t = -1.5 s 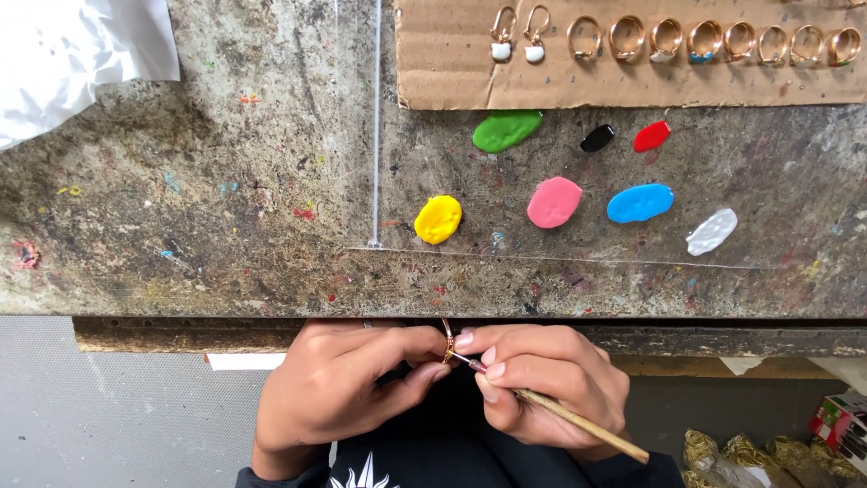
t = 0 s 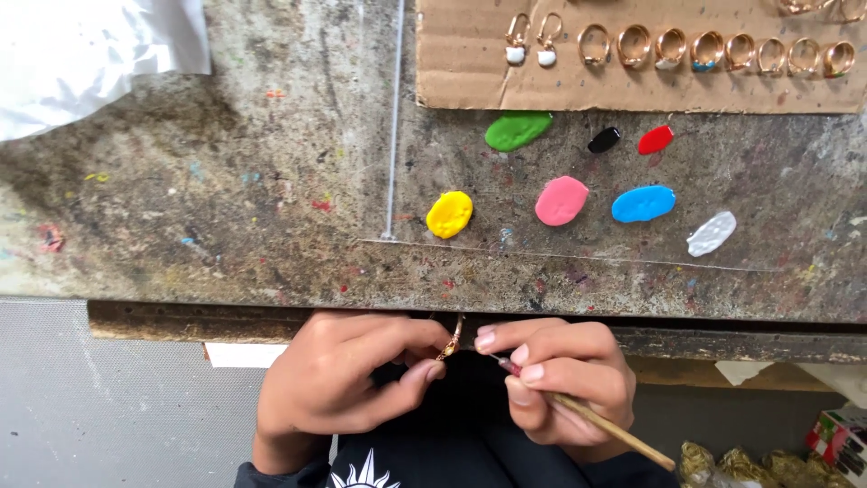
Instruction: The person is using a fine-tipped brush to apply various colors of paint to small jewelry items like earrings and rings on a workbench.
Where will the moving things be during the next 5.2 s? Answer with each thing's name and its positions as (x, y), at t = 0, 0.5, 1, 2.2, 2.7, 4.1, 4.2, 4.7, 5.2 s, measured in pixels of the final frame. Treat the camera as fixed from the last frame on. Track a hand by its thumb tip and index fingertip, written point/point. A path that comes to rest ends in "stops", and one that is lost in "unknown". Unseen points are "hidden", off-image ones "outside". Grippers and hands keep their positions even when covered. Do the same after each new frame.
fine-tipped wooden brush: (580, 409) (551, 412) (582, 416) (552, 415) (547, 400) stops
small gold bangle: (451, 338) (440, 354) (434, 346) (440, 340) (450, 338) stops
left hand: (434, 365)/(445, 343) (423, 373)/(436, 364) (423, 379)/(431, 361) (429, 369)/(436, 347) (433, 364)/(438, 345) stops
right hand: (519, 384)/(532, 377) (513, 398)/(515, 385) (506, 365)/(530, 366) (485, 380)/(505, 392) (487, 368)/(498, 370) stops

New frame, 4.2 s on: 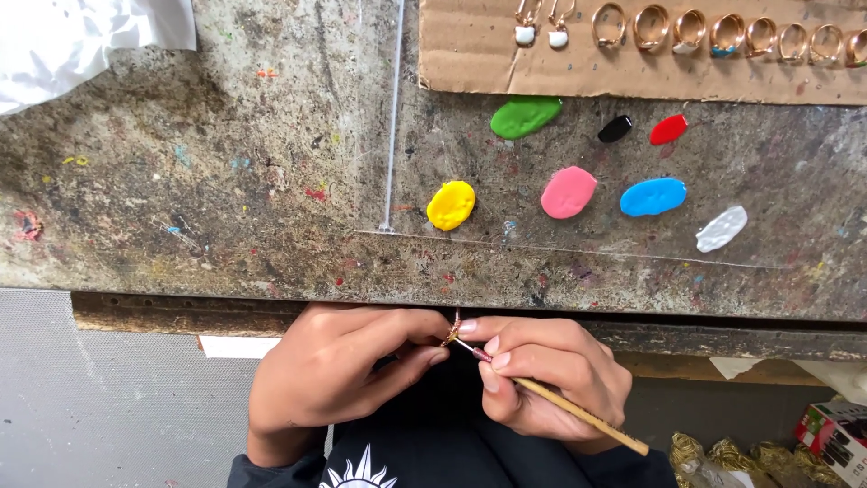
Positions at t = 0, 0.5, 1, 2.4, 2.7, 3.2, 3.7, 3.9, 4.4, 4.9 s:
fine-tipped wooden brush: (550, 396) (550, 395) (551, 396) (561, 418) (571, 410) (557, 412) (575, 419) (578, 427) (575, 423) (563, 436)
small gold bangle: (452, 329) (452, 330) (452, 329) (448, 334) (444, 337) (441, 350) (443, 351) (444, 354) (451, 359) (444, 353)
left hand: (436, 354)/(441, 334) (435, 354)/(441, 335) (435, 355)/(441, 332) (430, 364)/(441, 342) (425, 371)/(440, 351) (422, 376)/(439, 360) (428, 386)/(436, 368) (430, 390)/(438, 373) (432, 394)/(438, 378) (435, 389)/(441, 368)
right hand: (488, 364)/(498, 365) (490, 366)/(498, 363) (489, 365)/(499, 362) (504, 396)/(513, 383) (516, 388)/(527, 373) (515, 391)/(507, 374) (525, 383)/(543, 390) (533, 394)/(524, 385) (528, 384)/(520, 374) (506, 394)/(505, 401)

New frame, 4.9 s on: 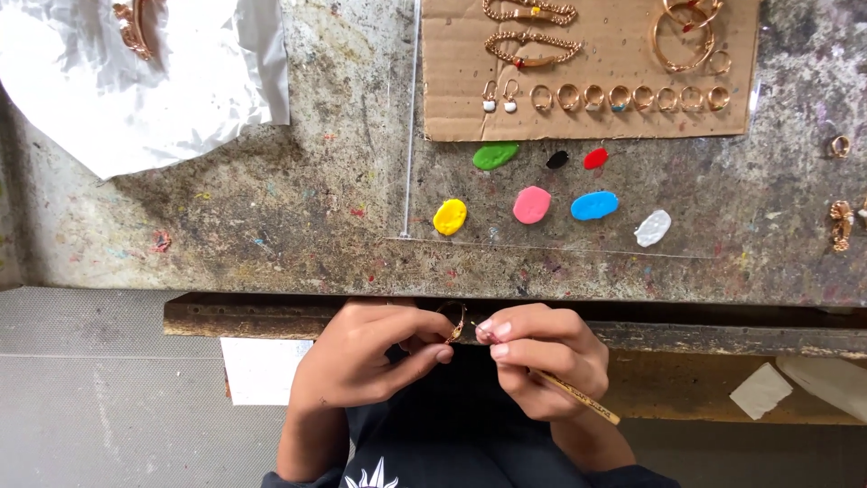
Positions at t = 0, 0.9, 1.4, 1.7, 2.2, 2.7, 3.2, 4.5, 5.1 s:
fine-tipped wooden brush: (545, 374) (537, 357) (538, 358) (538, 358) (538, 358) (537, 357) (538, 356) (564, 385) outside
small gold bangle: (452, 323) (460, 316) (459, 316) (459, 316) (460, 316) (459, 317) (459, 316) (461, 319) (430, 319)
left hand: (446, 351)/(450, 335) (447, 341)/(449, 324) (447, 339)/(449, 325) (447, 339)/(449, 325) (447, 338)/(449, 326) (447, 337)/(449, 325) (446, 339)/(449, 325) (447, 342)/(453, 328) (424, 340)/(427, 334)
right hand: (500, 347)/(499, 351) (484, 336)/(488, 337) (485, 336)/(489, 338) (485, 336)/(488, 338) (486, 336)/(489, 337) (486, 337)/(488, 338) (485, 335)/(488, 336) (520, 360)/(524, 366) outside

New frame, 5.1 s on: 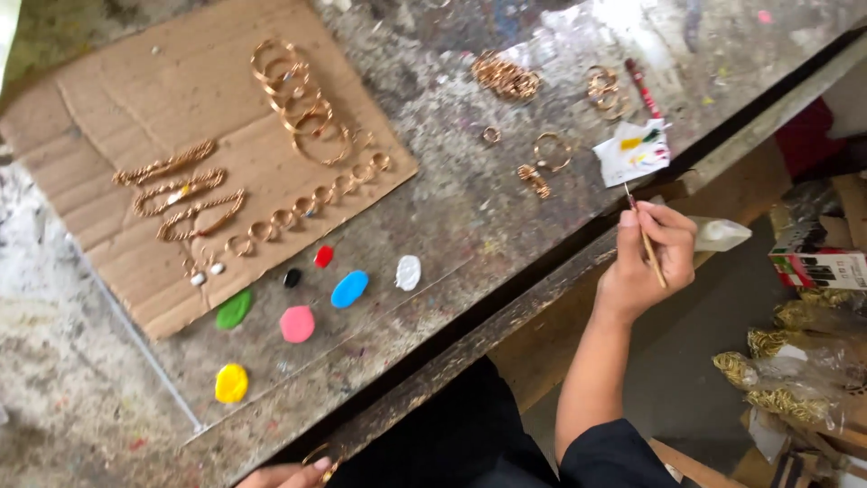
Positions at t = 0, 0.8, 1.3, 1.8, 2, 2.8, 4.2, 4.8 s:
fine-tipped wooden brush: (646, 239) (637, 257) (383, 336) (346, 316) (347, 316) (375, 461) stops
small gold bangle: (320, 460) (315, 471) (301, 483) (300, 485) (299, 486) (301, 477) (294, 475) (292, 476)
left hand: (325, 485)/(325, 476) outside/(318, 473) outside outside outside outside/(302, 482) outside/(297, 479) outside/(296, 480)
right hand: (629, 212)/(635, 223) (627, 225)/(628, 232) (342, 330)/(347, 326) (304, 318)/(313, 311) (306, 317)/(315, 310) (326, 478)/(334, 476) stops

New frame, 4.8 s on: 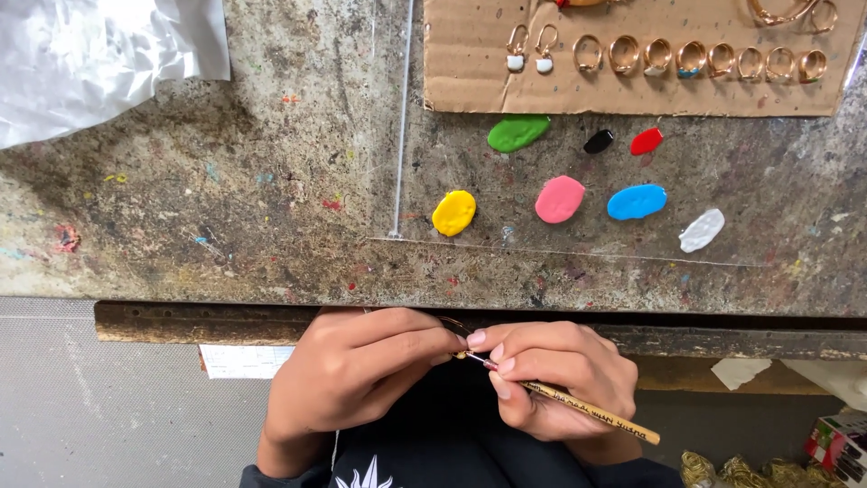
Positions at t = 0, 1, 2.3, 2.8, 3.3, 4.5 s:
fine-tipped wooden brush: (562, 397) (726, 283) (567, 390) stops
right hand: (499, 365)/(502, 370) (642, 222)/(664, 232) (502, 355)/(506, 362) stops

